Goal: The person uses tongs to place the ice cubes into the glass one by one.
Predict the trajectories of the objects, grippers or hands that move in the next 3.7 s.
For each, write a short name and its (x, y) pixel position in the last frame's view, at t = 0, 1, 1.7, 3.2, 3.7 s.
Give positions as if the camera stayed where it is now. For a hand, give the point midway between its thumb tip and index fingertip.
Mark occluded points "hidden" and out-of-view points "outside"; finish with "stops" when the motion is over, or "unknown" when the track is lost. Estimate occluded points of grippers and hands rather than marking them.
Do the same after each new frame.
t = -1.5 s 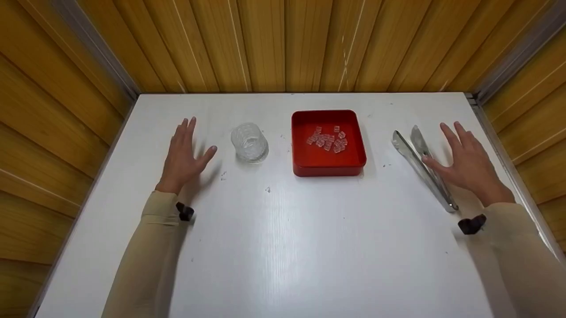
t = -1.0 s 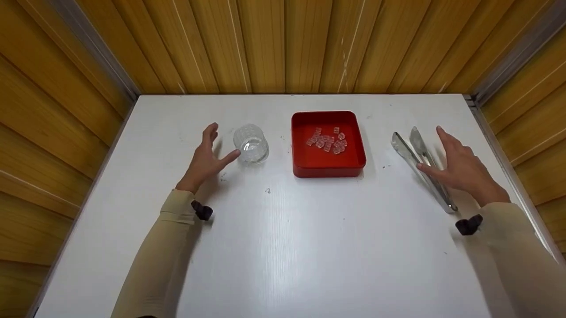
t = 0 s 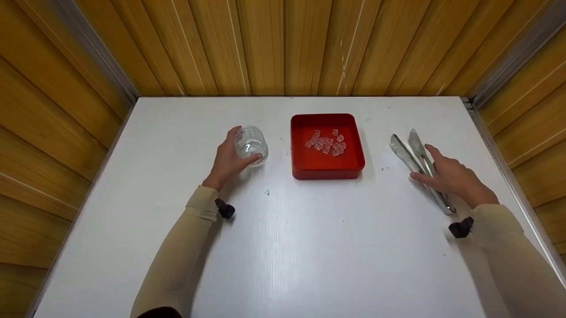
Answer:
clear textured glass: (251, 146) (251, 149) (258, 166) (300, 193) (310, 196)
metal tongs: (423, 170) (424, 169) (431, 154) (426, 122) (417, 119)
left hand: (256, 144) (256, 148) (265, 167) (308, 196) (318, 198)
right hand: (423, 163) (424, 166) (435, 156) (432, 131) (423, 129)

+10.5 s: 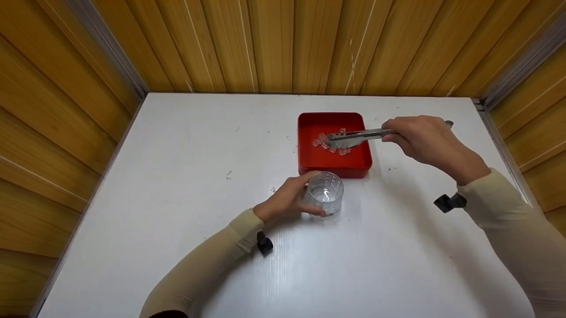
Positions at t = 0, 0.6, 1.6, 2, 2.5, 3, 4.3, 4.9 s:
metal tongs: (386, 133) (381, 152) (372, 165) (369, 165) (369, 165) (371, 162) (364, 129) (356, 126)
clear ice cube: (333, 146) (328, 170) hidden hidden hidden hidden hidden hidden
right hand: (388, 143) (384, 161) (377, 175) (375, 176) (374, 175) (373, 172) (365, 139) (355, 137)

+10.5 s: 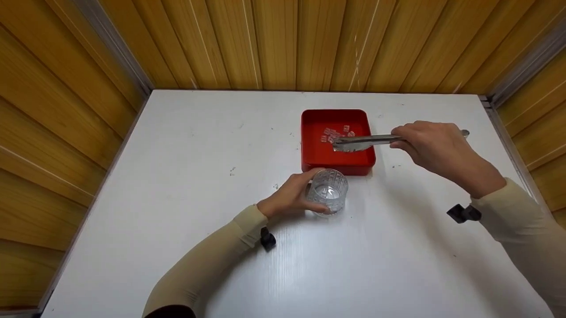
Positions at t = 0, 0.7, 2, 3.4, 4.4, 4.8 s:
metal tongs: (396, 139) (389, 159) (381, 166) (382, 149) (382, 118) (376, 116)
clear ice cube: (338, 148) (332, 172) hidden hidden hidden hidden
right hand: (397, 148) (392, 169) (383, 175) (385, 158) (385, 130) (381, 128)

